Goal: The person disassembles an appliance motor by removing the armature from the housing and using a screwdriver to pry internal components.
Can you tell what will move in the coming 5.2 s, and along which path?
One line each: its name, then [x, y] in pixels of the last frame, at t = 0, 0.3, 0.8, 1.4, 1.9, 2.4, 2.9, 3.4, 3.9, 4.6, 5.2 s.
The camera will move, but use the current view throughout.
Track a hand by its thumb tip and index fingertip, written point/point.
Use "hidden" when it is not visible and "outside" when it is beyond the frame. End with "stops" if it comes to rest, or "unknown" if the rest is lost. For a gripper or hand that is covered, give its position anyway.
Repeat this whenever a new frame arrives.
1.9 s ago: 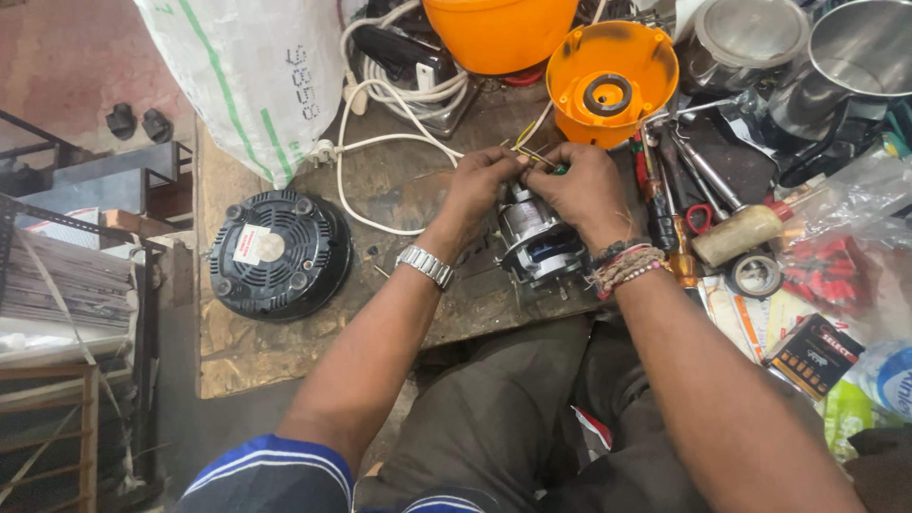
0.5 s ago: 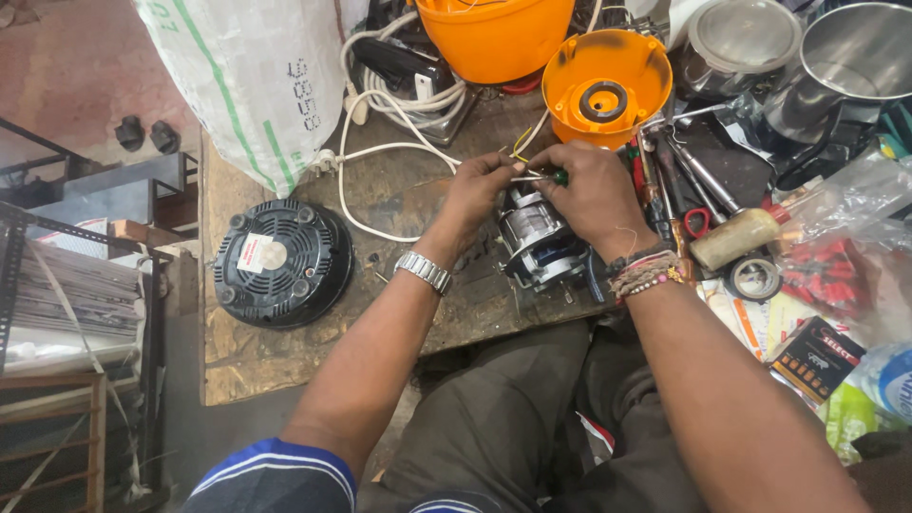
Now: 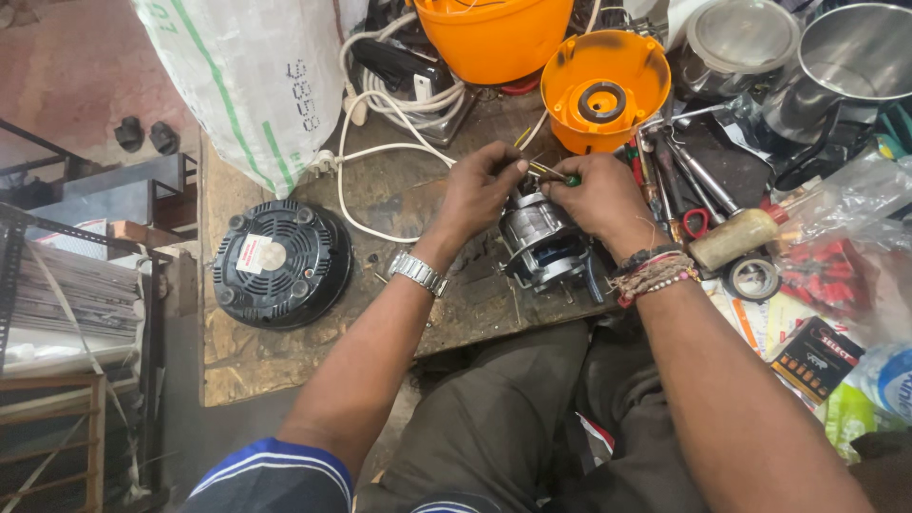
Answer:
small green-handled screwdriver: [563, 177] [552, 179] [553, 180] [541, 184] [545, 178] [540, 184] [565, 171] [572, 161] [573, 151] [619, 138] [589, 208]
left hand: [524, 167]/[521, 167] [522, 166]/[524, 172] [523, 176]/[527, 172] [516, 178]/[521, 173] [520, 178]/[528, 171] [517, 179]/[524, 175] [518, 181]/[526, 175] [527, 179]/[532, 173] [527, 177]/[534, 172] [524, 177]/[531, 172] [503, 190]/[496, 175]
right hand: [543, 189]/[549, 179] [537, 187]/[539, 171] [537, 185]/[543, 171] [525, 195]/[533, 174] [518, 201]/[539, 175] [515, 204]/[535, 177] [546, 192]/[551, 179] [546, 177]/[555, 159] [546, 160]/[553, 147] [582, 146]/[577, 132] [549, 227]/[569, 207]

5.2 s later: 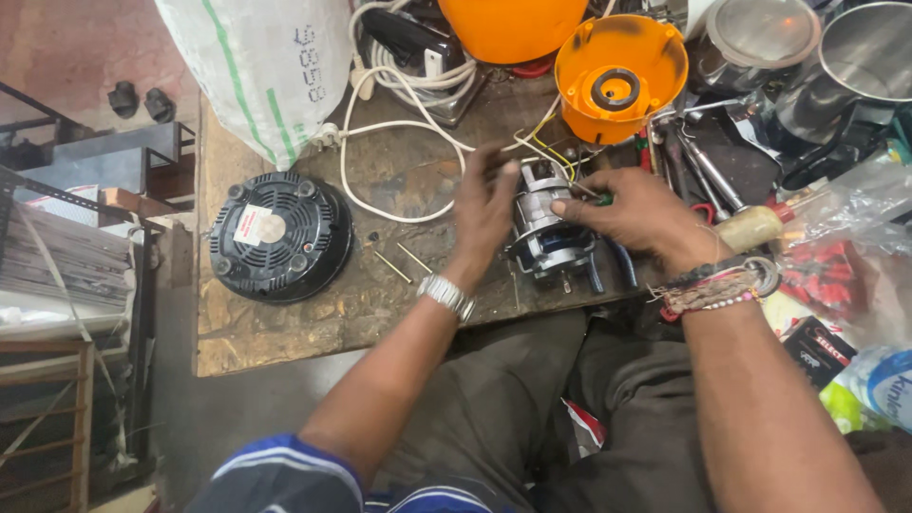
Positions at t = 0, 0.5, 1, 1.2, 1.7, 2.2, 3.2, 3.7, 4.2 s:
small green-handled screwdriver: [596, 197] [580, 206] [581, 195] [590, 179] [568, 184] [572, 176] [586, 163] [599, 165] [589, 170]
silver motor housing with wires: [543, 201] [545, 200] [531, 197] [516, 191] [494, 189] [507, 200] [531, 200] [541, 206] [540, 205]
motor armature with fan and metal end bracket: [553, 247] [554, 249] [548, 245] [544, 236] [509, 236] [512, 243] stops
left hand: [510, 174]/[503, 158] [492, 204]/[509, 222] [484, 198]/[508, 217] [474, 199]/[491, 212] [473, 195]/[477, 177] [517, 196]/[465, 172] [522, 205]/[495, 158] [541, 194]/[542, 144] [553, 175]/[554, 151]
right hand: [555, 213]/[576, 195] [542, 226]/[578, 184] [539, 207]/[576, 174] [542, 186]/[556, 159] [529, 184]/[525, 185] [548, 193]/[551, 187] [548, 182]/[554, 162] [563, 189]/[572, 165] [560, 188]/[572, 168]

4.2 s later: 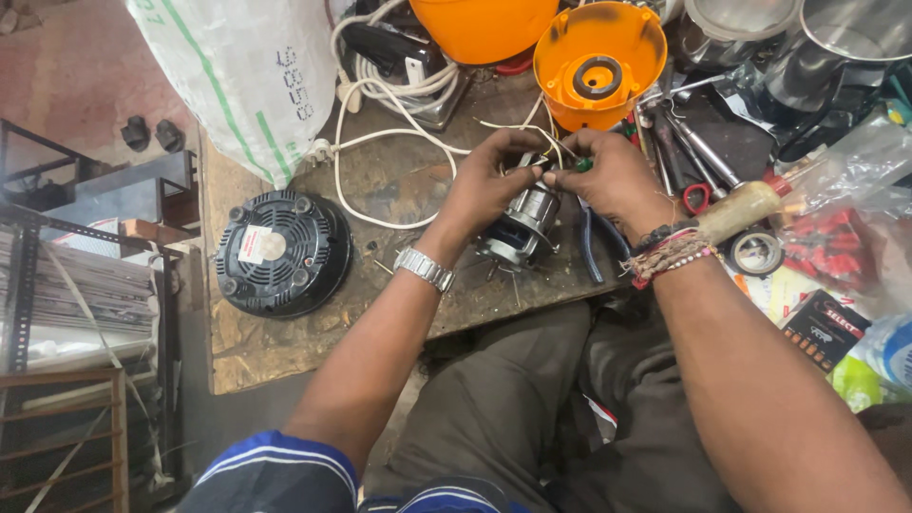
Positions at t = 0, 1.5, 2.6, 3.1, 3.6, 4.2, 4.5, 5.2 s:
small green-handled screwdriver: [577, 161] [557, 169] [539, 182] [557, 160] [581, 141] [584, 167] [589, 169] [566, 160]
right hand: [550, 182]/[560, 161] [544, 169]/[544, 151] [548, 167]/[541, 154] [548, 151]/[553, 146] [565, 153]/[571, 137] [584, 177]/[581, 166] [575, 178]/[578, 161] [573, 171]/[572, 158]

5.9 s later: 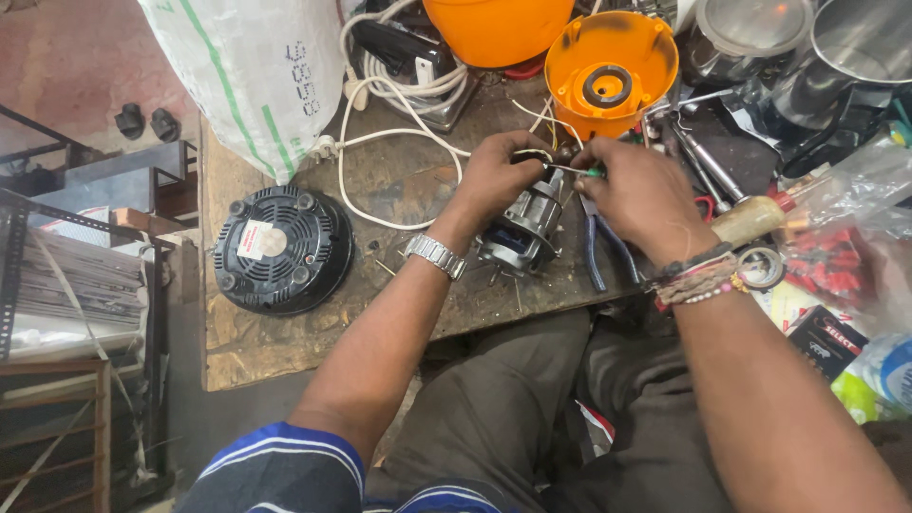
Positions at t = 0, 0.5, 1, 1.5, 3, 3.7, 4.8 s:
small green-handled screwdriver: [584, 172] [566, 169] [564, 172] [559, 166] [563, 167] [584, 175] [581, 176]
right hand: [579, 185]/[585, 165] [571, 177]/[573, 168] [568, 178]/[568, 168] [563, 169]/[561, 155] [571, 177]/[573, 165] [595, 187]/[594, 180] [588, 190]/[590, 174]

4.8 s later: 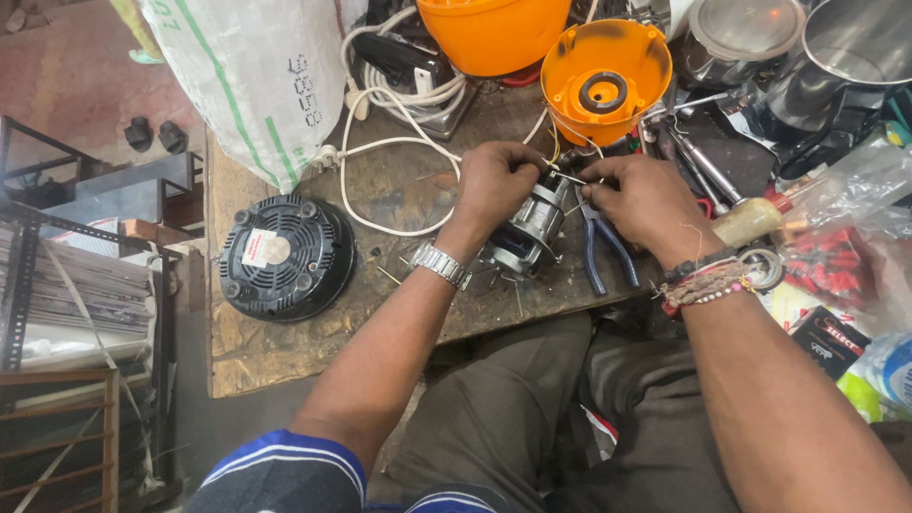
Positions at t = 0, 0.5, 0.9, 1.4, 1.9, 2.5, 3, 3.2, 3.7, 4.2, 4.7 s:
small green-handled screwdriver: [579, 181] [565, 176] [562, 175] [563, 175] [563, 175] [559, 175] [559, 174] [566, 170] [563, 165] [577, 155] [542, 228]
left hand: [531, 167]/[540, 161] [527, 168]/[534, 162] [536, 170]/[539, 161] [547, 185]/[541, 163] [559, 193]/[543, 167] [556, 193]/[538, 171] [556, 193]/[536, 173] [554, 191]/[536, 160] [553, 191]/[539, 159] [553, 163]/[551, 149] [515, 136]/[522, 135]
right hand: [586, 194]/[588, 178] [577, 185]/[572, 173] [582, 184]/[570, 170] [579, 184]/[569, 169] [581, 183]/[571, 169] [576, 182]/[569, 168] [574, 182]/[569, 166] [578, 182]/[572, 165] [572, 177]/[573, 161] [593, 166]/[592, 148] [520, 242]/[531, 218]

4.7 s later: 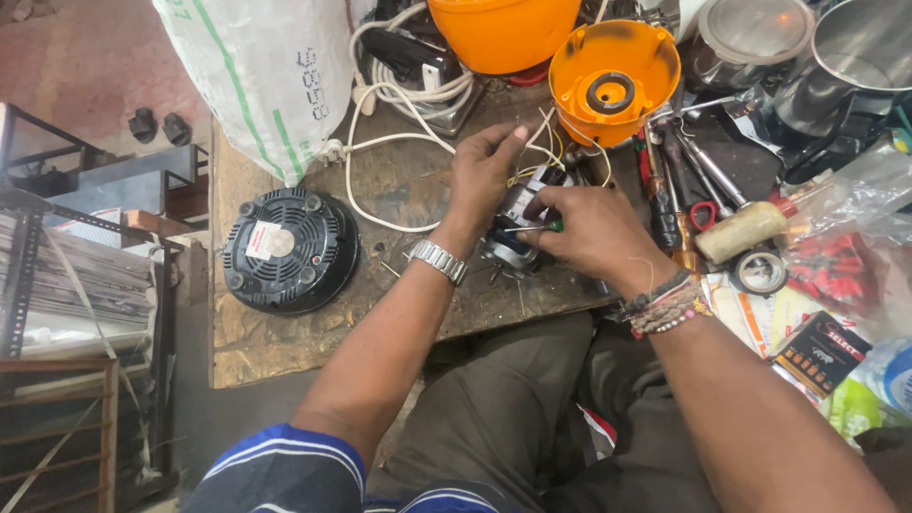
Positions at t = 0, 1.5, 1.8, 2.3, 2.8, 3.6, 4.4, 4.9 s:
small green-handled screwdriver: [547, 227] [547, 225] [548, 228] [614, 166] [651, 146] [655, 164] stops
silver motor housing with wires: [534, 202] [539, 196] [528, 196] [515, 204] [430, 175] [505, 161] [495, 154] [463, 133]
motor armature with fan and metal end bracket: [514, 242] [512, 244] [511, 246] [506, 250] [443, 223] [532, 207] [518, 235] [541, 237]
left hand: [522, 134]/[528, 134] [533, 200]/[542, 189] [525, 204]/[536, 194] [516, 203]/[522, 186] [426, 177]/[430, 152] [509, 168]/[500, 142] [496, 162]/[488, 134] [468, 142]/[440, 104]
right hand: [524, 240]/[535, 216] [530, 240]/[533, 217] [530, 244]/[528, 221] [596, 183]/[605, 166] [659, 191]/[654, 167] [513, 214]/[558, 193] [516, 217]/[544, 202] [541, 218]/[552, 224]

